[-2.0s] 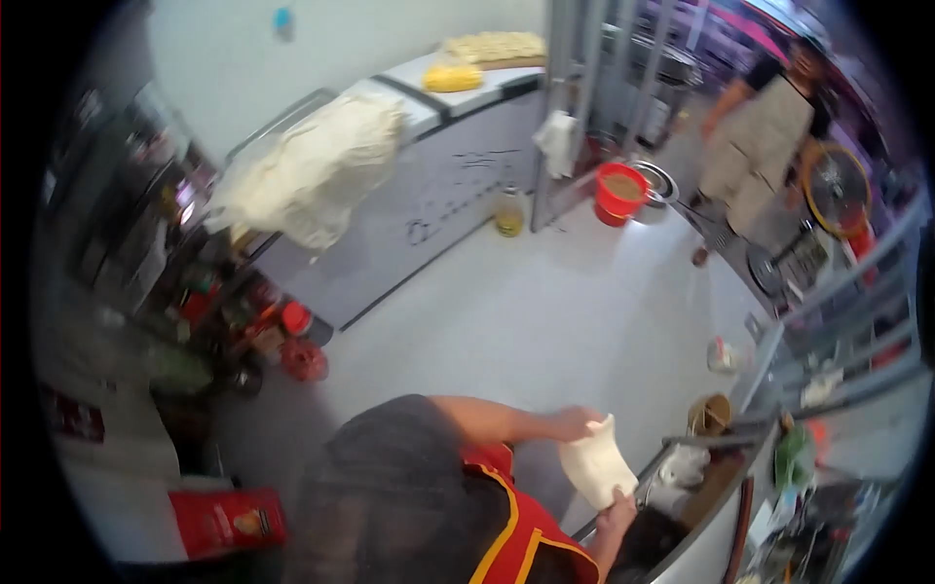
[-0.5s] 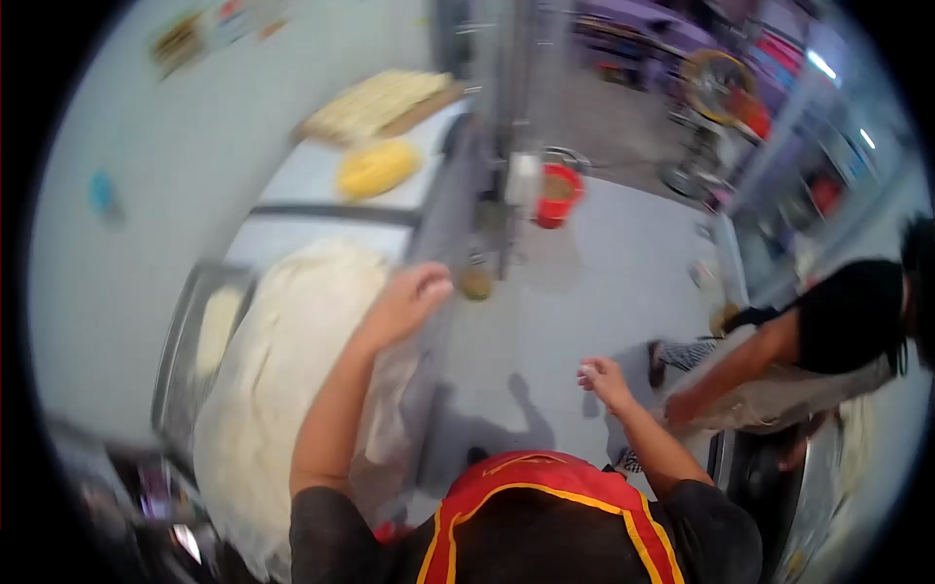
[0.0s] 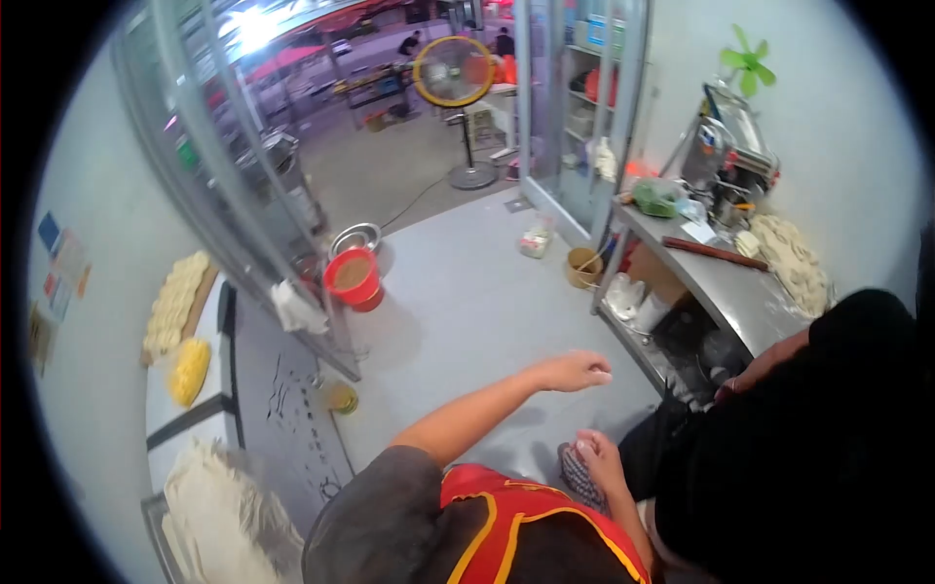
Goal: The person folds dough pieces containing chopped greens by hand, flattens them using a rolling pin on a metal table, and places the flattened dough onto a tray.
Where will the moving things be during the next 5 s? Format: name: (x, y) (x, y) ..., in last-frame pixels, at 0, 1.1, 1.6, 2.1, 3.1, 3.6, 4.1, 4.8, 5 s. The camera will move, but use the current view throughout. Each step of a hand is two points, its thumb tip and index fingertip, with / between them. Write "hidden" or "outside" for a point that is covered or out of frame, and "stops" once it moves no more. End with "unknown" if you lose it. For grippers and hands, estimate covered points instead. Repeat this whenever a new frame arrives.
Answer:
wooden rolling pin: (714, 253) (714, 253) (717, 264) (706, 273) (699, 280) (715, 285) (710, 284) (711, 289) (740, 302)
rectangular dough piece: hidden (746, 240) (746, 240) (746, 240) (783, 292) (766, 297) (758, 302) (752, 314) (752, 314)
left hand: (604, 377)/(603, 368) (736, 282)/(735, 276) (730, 264)/(730, 248) (716, 261)/(716, 253) (708, 265)/(710, 259) (724, 270)/(729, 263) (714, 265)/(714, 262) (713, 272)/(721, 265) (742, 279)/(750, 272)
right hand: (578, 441)/(575, 432) (806, 364)/(816, 370) (780, 305)/(790, 303) (758, 246)/(762, 247) (787, 298)/(793, 294) (779, 309)/(788, 305) (760, 298)/(768, 291) (756, 310)/(761, 302) (778, 330)/(782, 325)

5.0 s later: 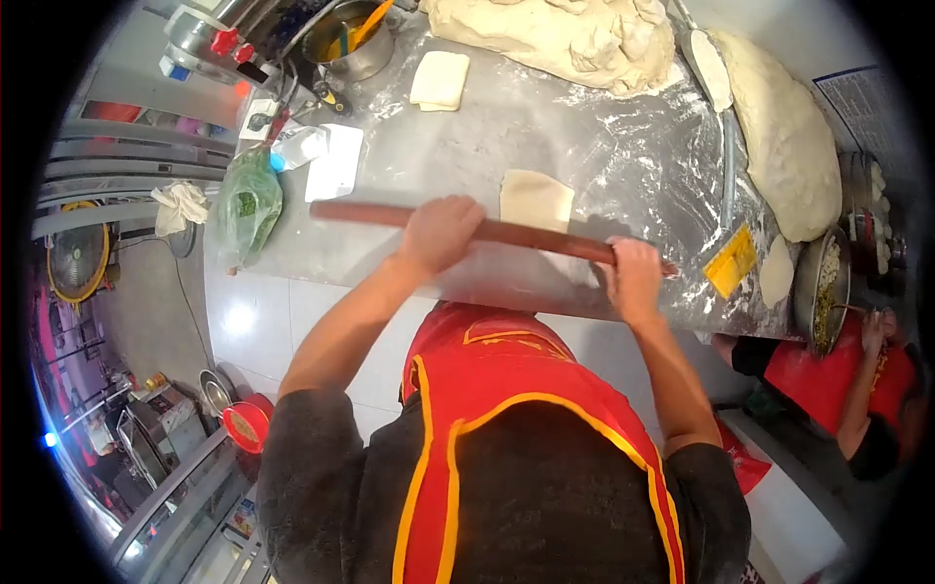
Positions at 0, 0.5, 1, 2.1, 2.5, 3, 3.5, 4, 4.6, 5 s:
wooden rolling pin: (497, 232) (537, 168) (524, 221) (486, 262) (514, 218) (531, 166) (499, 230) (505, 185) (472, 203) (491, 215)
rectangular dough piece: (536, 204) (536, 204) (536, 204) (506, 205) (522, 213) stops
left hand: (461, 241)/(469, 214) (470, 119)/(462, 82) (449, 219)/(427, 180) (432, 282)/(432, 262) (445, 204)/(435, 167) (482, 113)/(467, 75) (439, 203)/(425, 169) (461, 130)/(445, 97) (443, 200)/(413, 178) (433, 202)/(420, 187)
right hand: (600, 265)/(608, 240) (634, 166)/(649, 146) (617, 240)/(633, 211) (510, 192)/(519, 187) (605, 243)/(624, 217) (624, 164)/(645, 141) (596, 263)/(614, 236) (613, 179)/(630, 156) (577, 226)/(583, 201) (592, 222)/(600, 203)

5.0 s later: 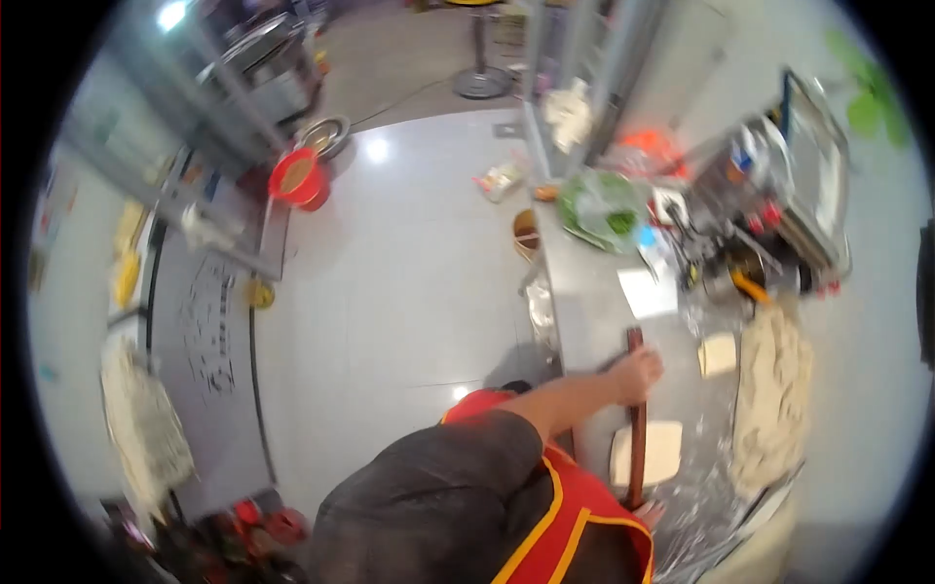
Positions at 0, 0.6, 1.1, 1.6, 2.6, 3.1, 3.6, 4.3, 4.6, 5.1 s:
wooden rolling pin: (638, 431) (641, 449) (637, 450) (624, 474) (613, 468) (664, 449) (664, 445) (616, 486) (608, 437) (596, 407)
rectangular dough piece: (647, 453) (647, 453) (647, 452) (740, 524) (665, 448) (656, 448) stops
left hand: (646, 389)/(654, 375) (650, 388)/(670, 371) (627, 397)/(643, 394) (606, 423)/(622, 419) (592, 421)/(611, 415) (661, 390)/(683, 379) (658, 388)/(684, 373) (525, 487)/(518, 474) (522, 449)/(507, 436) (524, 426)/(503, 412)
right hand: (651, 498)/(663, 496) (647, 504)/(667, 505) (667, 454)/(679, 453) (742, 528)/(748, 522) (676, 479)/(678, 479) (645, 522)/(668, 525) (650, 521)/(673, 521) (664, 492)/(684, 472) (666, 404)/(684, 382) (669, 368)/(683, 345)

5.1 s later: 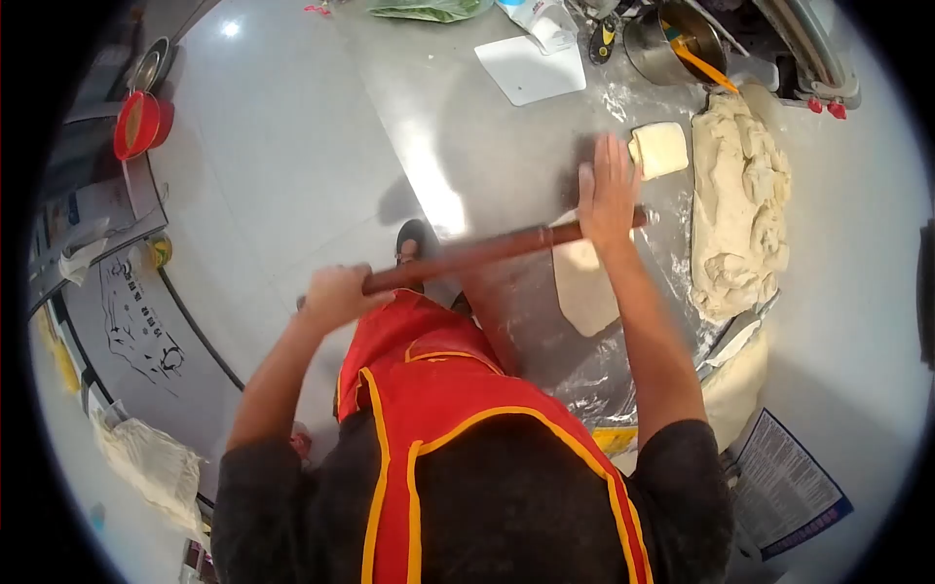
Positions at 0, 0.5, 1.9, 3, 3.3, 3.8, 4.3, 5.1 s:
wooden rolling pin: (479, 253) (503, 311) (519, 346) (519, 242) (538, 309) (561, 351) (579, 107) (531, 105)
rectangular dough piece: (590, 273) (590, 273) (590, 273) (590, 273) (590, 273) (590, 273) (590, 273) (593, 295)
left hand: (391, 300)/(363, 288) (426, 356)/(401, 347) (456, 377)/(454, 355) (397, 322)/(379, 313) (430, 369)/(409, 356) (467, 395)/(450, 380) (470, 170)/(458, 150) (569, 283)/(574, 256)
right hand: (585, 177)/(603, 143) (608, 261)/(624, 230) (639, 357)/(651, 342) (552, 173)/(571, 135) (586, 304)/(601, 277) (610, 355)/(634, 336) (602, 349)/(612, 343) (612, 336)/(620, 327)

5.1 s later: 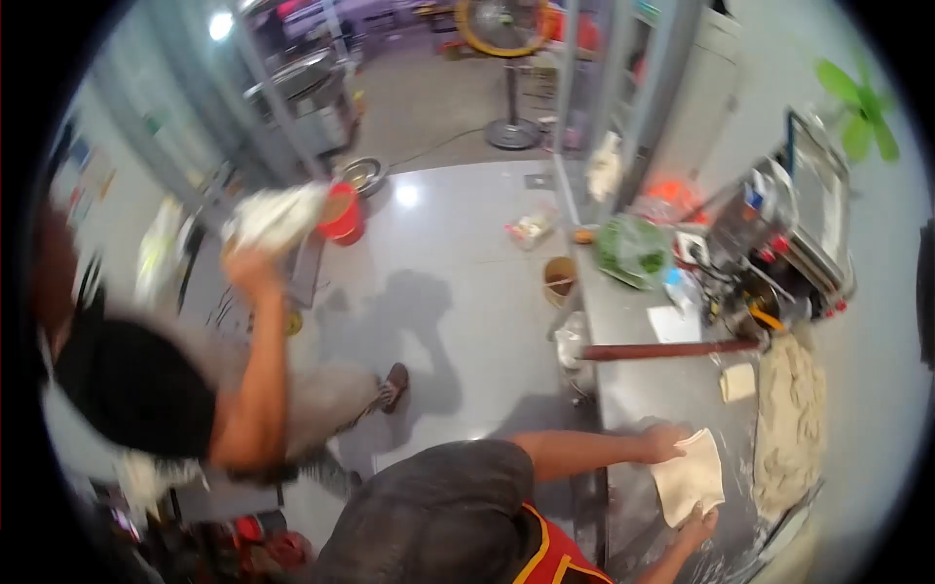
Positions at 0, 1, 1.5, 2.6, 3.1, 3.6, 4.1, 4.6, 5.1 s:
rectangular dough piece: (688, 476) (182, 424) (86, 408) (87, 390) hidden hidden hidden hidden hidden
left hand: (680, 456)/(684, 442) (166, 436)/(169, 431) (85, 424)/(87, 423) (152, 373)/(157, 364) (333, 446)/(341, 438) (549, 458)/(563, 444) (682, 447)/(699, 427) (686, 447)/(704, 427) (695, 439)/(708, 418)
right hand: (697, 506)/(703, 501) (187, 404)/(188, 399) (89, 380)/(90, 377) (316, 408)/(321, 403) (475, 513)/(496, 510) (616, 559)/(633, 573) (724, 569)/(741, 568) (724, 543)/(737, 542) (716, 498)/(733, 494)

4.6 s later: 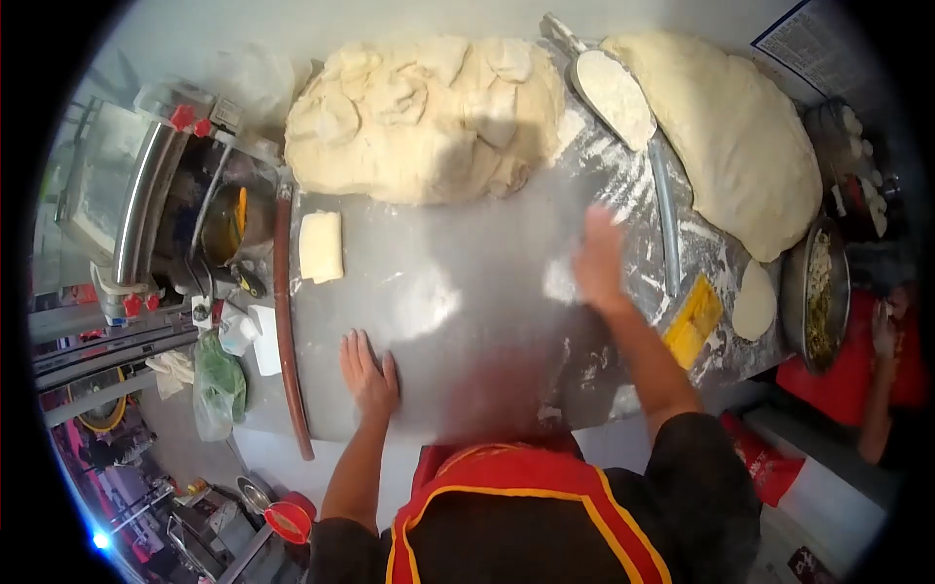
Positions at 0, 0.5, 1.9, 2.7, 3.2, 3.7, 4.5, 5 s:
folded dough piece: (321, 245) (321, 245) (486, 345) (500, 299) (471, 341) hidden hidden hidden
left hand: (386, 356)/(360, 333) (373, 350)/(347, 331) (486, 341)/(470, 316) (509, 282)/(498, 267) (479, 341)/(471, 322) (267, 488)/(246, 473) (248, 526)/(253, 527) (193, 514)/(197, 514)
right hand: (577, 238)/(585, 211) (483, 274)/(485, 241) (484, 345)/(486, 306) (488, 296)/(489, 262) (453, 351)/(452, 318) (365, 387)/(357, 369) (216, 412)/(219, 404) (170, 440)/(171, 436)

